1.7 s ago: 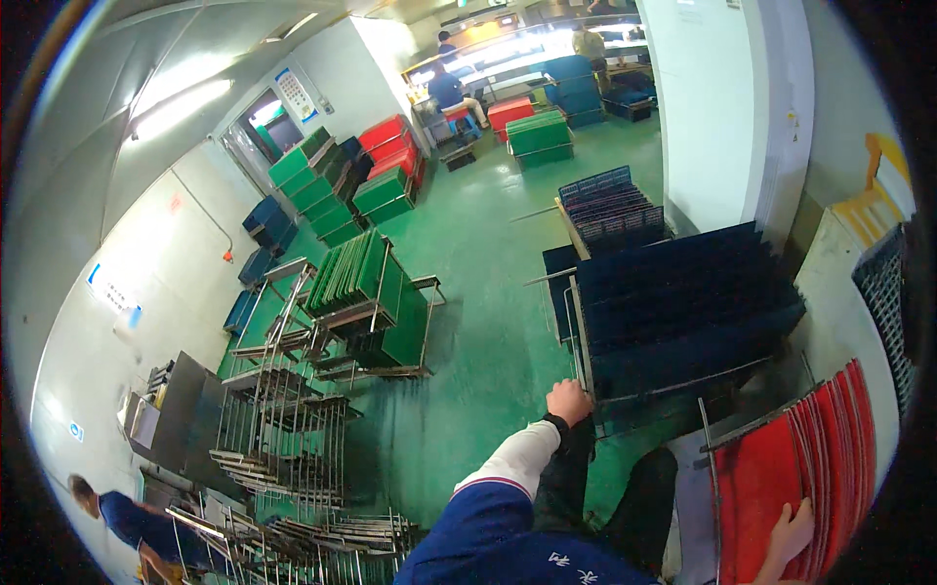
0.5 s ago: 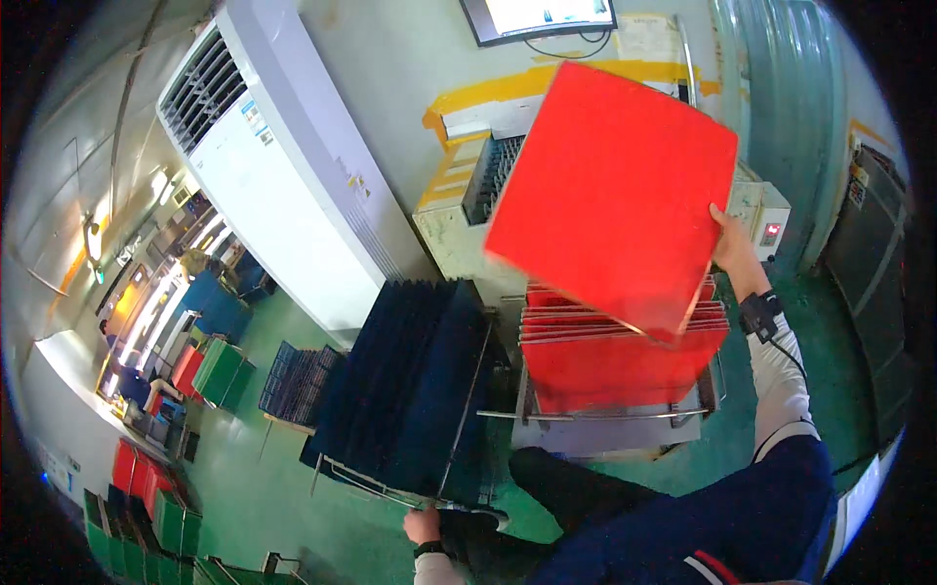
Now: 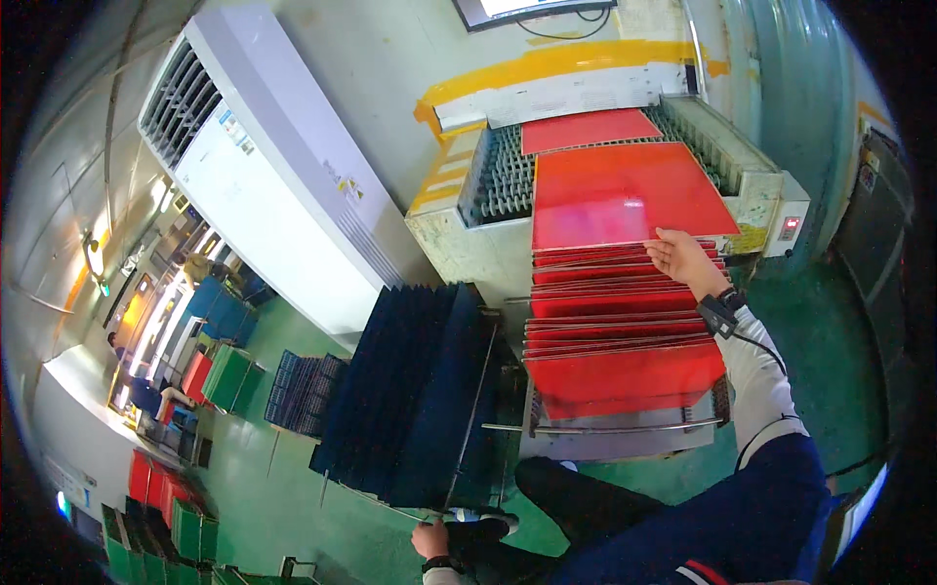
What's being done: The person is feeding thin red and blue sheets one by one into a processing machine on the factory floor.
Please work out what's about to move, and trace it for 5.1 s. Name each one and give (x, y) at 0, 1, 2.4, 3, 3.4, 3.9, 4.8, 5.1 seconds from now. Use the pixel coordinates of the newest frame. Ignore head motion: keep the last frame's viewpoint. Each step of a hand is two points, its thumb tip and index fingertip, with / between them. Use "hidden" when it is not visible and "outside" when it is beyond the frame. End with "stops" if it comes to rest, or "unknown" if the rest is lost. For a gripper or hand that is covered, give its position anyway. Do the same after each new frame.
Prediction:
thin red sheet: (622, 195) (615, 185) (479, 264) stops
thin red sheet: (625, 383) (625, 383) (625, 383) (625, 383) (625, 383) (615, 382) (616, 367) (615, 365)
right hand: (660, 229)/(656, 234) (647, 217)/(643, 224) (630, 303)/(629, 310) (624, 377)/(619, 359) (622, 377)/(617, 362) (612, 371)/(616, 362) (642, 346)/(637, 328) (638, 344)/(635, 326)

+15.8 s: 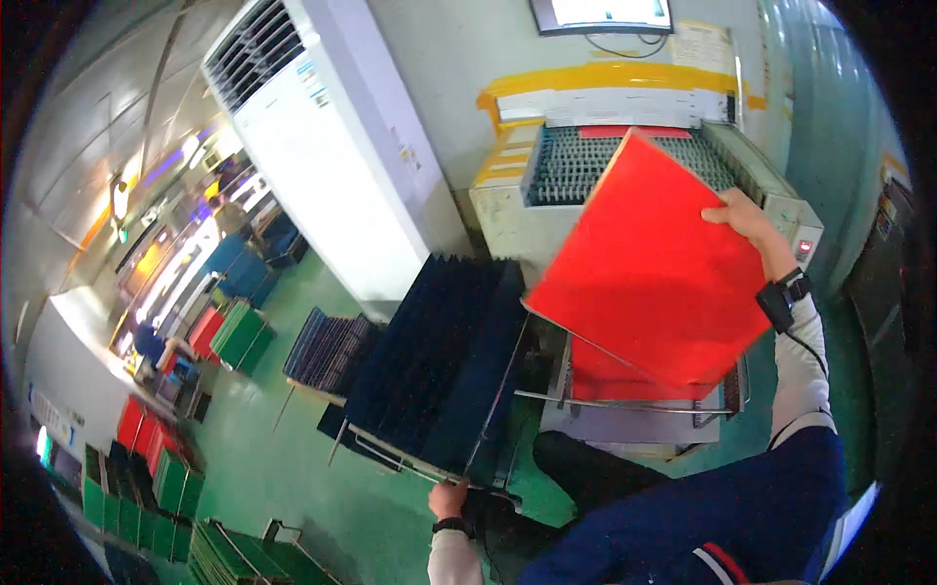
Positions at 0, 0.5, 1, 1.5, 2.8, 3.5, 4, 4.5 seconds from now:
thin red sheet: (651, 263) (653, 181) (648, 163) (625, 152) stops
thin red sheet: (622, 376) (622, 376) (622, 376) (622, 376) (645, 367) (640, 363) (634, 365) (632, 366)
right hand: (705, 213)/(706, 217) (699, 203)/(693, 196) (673, 198)/(666, 199) (662, 194)/(652, 201) (645, 348)/(650, 338) (659, 346)/(663, 331) stops

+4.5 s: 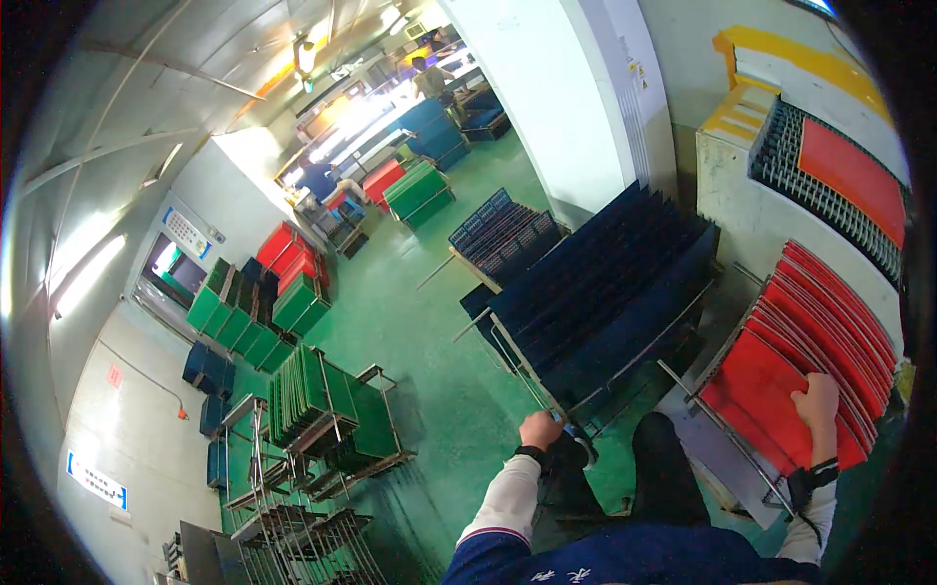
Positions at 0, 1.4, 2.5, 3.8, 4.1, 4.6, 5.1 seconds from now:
thin red sheet: (764, 401) (764, 400) (764, 402) (764, 402) (764, 401) (764, 402) (790, 404)

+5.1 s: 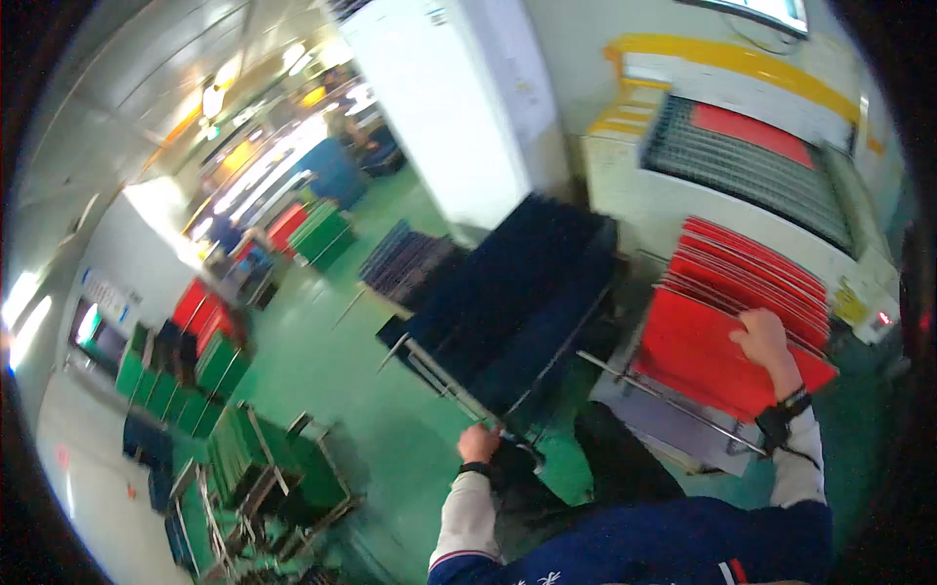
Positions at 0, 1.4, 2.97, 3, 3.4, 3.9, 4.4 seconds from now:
thin red sheet: (717, 355) (765, 191) (758, 170) stops
right hand: (733, 338)/(745, 330) (785, 232)/(780, 240) (729, 326)/(728, 320) (724, 334)/(726, 325) (715, 352)/(719, 338) (717, 349)/(725, 344) (719, 339)/(731, 333)

